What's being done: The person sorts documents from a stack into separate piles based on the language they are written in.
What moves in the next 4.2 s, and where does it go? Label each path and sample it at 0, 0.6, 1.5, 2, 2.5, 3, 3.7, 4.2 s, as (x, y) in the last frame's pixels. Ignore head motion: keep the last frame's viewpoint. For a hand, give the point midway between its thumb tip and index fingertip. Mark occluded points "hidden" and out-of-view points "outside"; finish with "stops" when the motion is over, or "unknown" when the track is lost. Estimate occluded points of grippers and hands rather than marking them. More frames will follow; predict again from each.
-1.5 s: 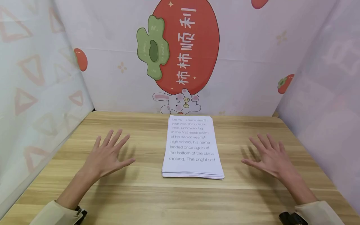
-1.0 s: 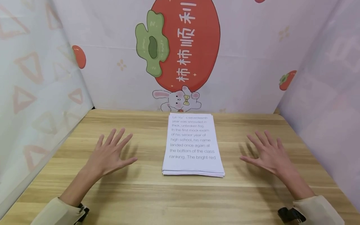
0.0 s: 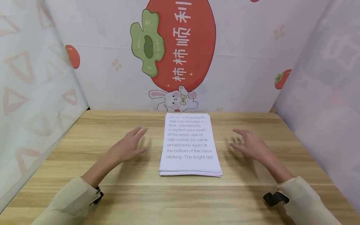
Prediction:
left hand: (146, 139) (155, 135) (162, 132) stops
right hand: (233, 137) (223, 136) (218, 132) (218, 131) (217, 131) (217, 131) (212, 134) (215, 133)

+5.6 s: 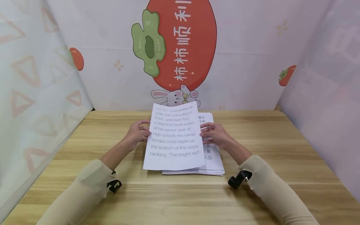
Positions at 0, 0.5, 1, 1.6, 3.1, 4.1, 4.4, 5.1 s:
white sheet with English text: (175, 134) (165, 136) (156, 135) (144, 135) (134, 138) stops
left hand: (149, 128) (141, 129) (129, 129) (118, 129) (109, 134) (119, 132) (133, 132) (154, 136)
right hand: (200, 131) (191, 132) (183, 133) (172, 133) (161, 134) (164, 136) (168, 136) (196, 135)

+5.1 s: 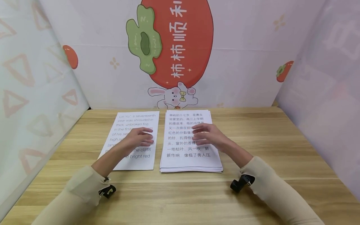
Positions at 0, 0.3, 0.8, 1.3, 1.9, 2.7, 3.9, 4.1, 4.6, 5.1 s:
white sheet with Chinese text: (190, 137) (190, 137) (190, 137) (190, 137) (190, 137) (190, 138) (192, 138) (192, 138) (195, 138) (202, 137)
left hand: (151, 135) (155, 134) (158, 134) (159, 132) (162, 132) (162, 130) (168, 131) (168, 131) (171, 131) (177, 130)
right hand: (193, 133) (203, 131) (214, 130) (218, 130) (219, 129) (219, 129) (215, 130) (215, 130) (219, 130) (225, 128)

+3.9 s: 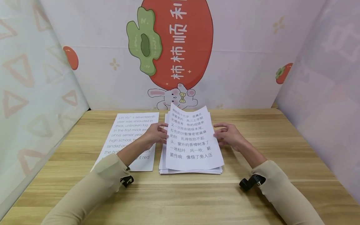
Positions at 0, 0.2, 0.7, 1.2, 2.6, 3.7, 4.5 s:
white sheet with Chinese text: (192, 139) (192, 139) (195, 138) (201, 138) (219, 136) (239, 136) (249, 137)
left hand: (168, 132) (168, 132) (171, 131) (176, 131) (195, 129) (216, 135) (225, 136)
right hand: (215, 131) (214, 131) (218, 131) (224, 129) (240, 124) (262, 126) (270, 127)

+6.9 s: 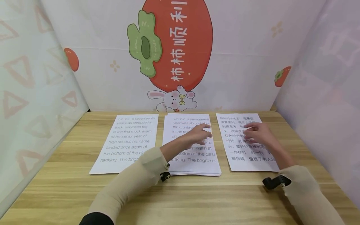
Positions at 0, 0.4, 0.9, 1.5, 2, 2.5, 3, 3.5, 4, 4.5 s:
left hand: (212, 132) (192, 128) (166, 127) (164, 129) (164, 129) (164, 130) (163, 129) (162, 127) (164, 131) (166, 133)
right hand: (245, 130) (227, 132) (219, 132) (218, 131) (218, 131) (216, 132) (210, 135) (212, 133) (213, 133) (214, 135)

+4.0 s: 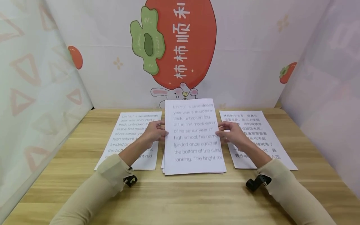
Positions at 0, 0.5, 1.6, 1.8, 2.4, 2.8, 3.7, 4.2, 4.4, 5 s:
white sheet with English text: (192, 134) (193, 137) (205, 136) (209, 136) (220, 136) (225, 133) (187, 132) (168, 134) (160, 133) (140, 137)
left hand: (167, 129) (169, 131) (178, 126) (182, 126) (194, 124) (198, 124) (161, 121) (143, 121) (135, 121) (114, 126)
right hand: (217, 131) (217, 133) (230, 127) (234, 127) (245, 126) (249, 125) (213, 126) (193, 126) (184, 127) (164, 130)

